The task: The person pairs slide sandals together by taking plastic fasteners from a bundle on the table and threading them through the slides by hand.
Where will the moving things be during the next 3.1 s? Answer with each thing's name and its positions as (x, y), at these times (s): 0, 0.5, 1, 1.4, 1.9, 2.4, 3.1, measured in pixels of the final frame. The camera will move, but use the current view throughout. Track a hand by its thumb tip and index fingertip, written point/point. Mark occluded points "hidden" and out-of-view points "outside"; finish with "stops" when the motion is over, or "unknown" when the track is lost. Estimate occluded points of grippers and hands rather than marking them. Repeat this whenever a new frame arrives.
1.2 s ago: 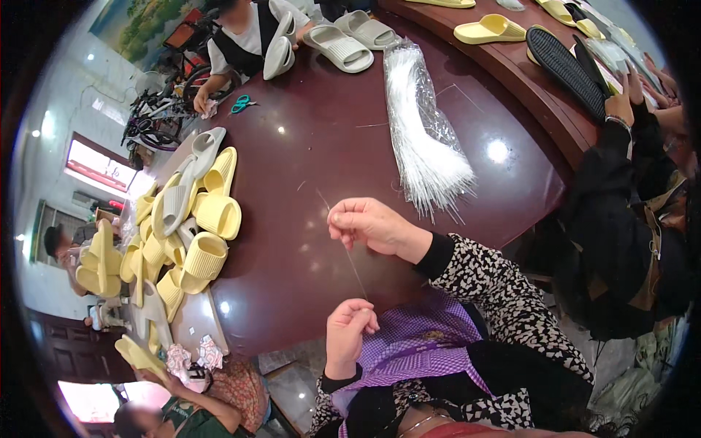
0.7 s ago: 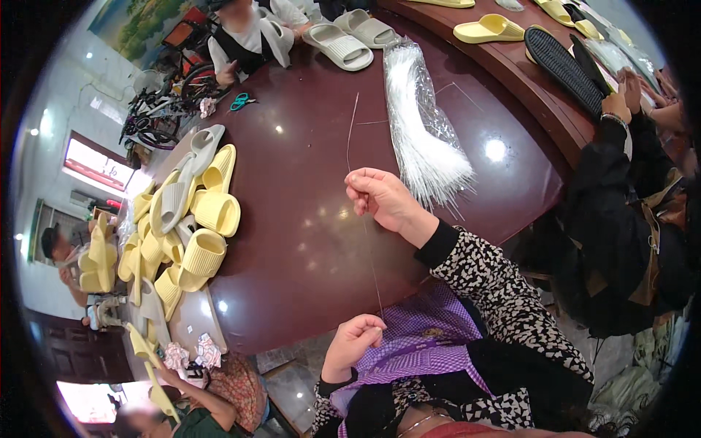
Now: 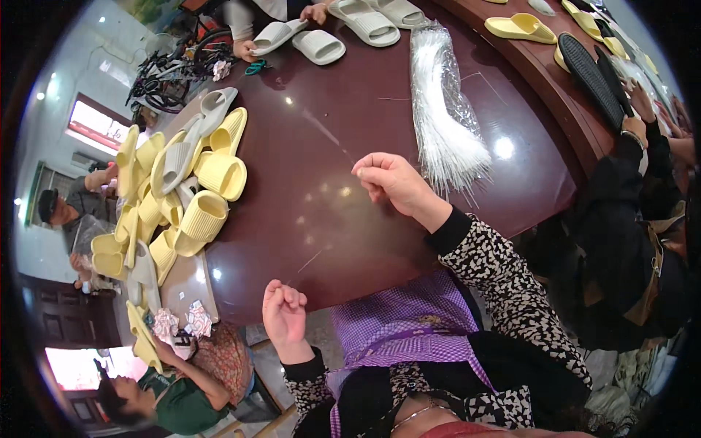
thin white plastic fastener: (357, 170) (347, 207) (353, 170) (360, 157) (357, 157) (356, 170) (338, 159)
nested pair of yellow slide sandals: (142, 337) (142, 337) (142, 337) (142, 337) (227, 274) (248, 267) (279, 255)
left hand: (277, 290)/(277, 281) (255, 285)/(254, 275) (273, 298)/(265, 272) (242, 297)/(230, 287) (205, 288)/(186, 288) (210, 294)/(192, 290) (254, 268)/(235, 262)
right hand: (359, 170)/(356, 173) (349, 206)/(347, 208) (358, 176)/(353, 178) (365, 165)/(360, 166) (365, 163)/(360, 167) (355, 173)/(351, 176) (350, 188)/(351, 191)

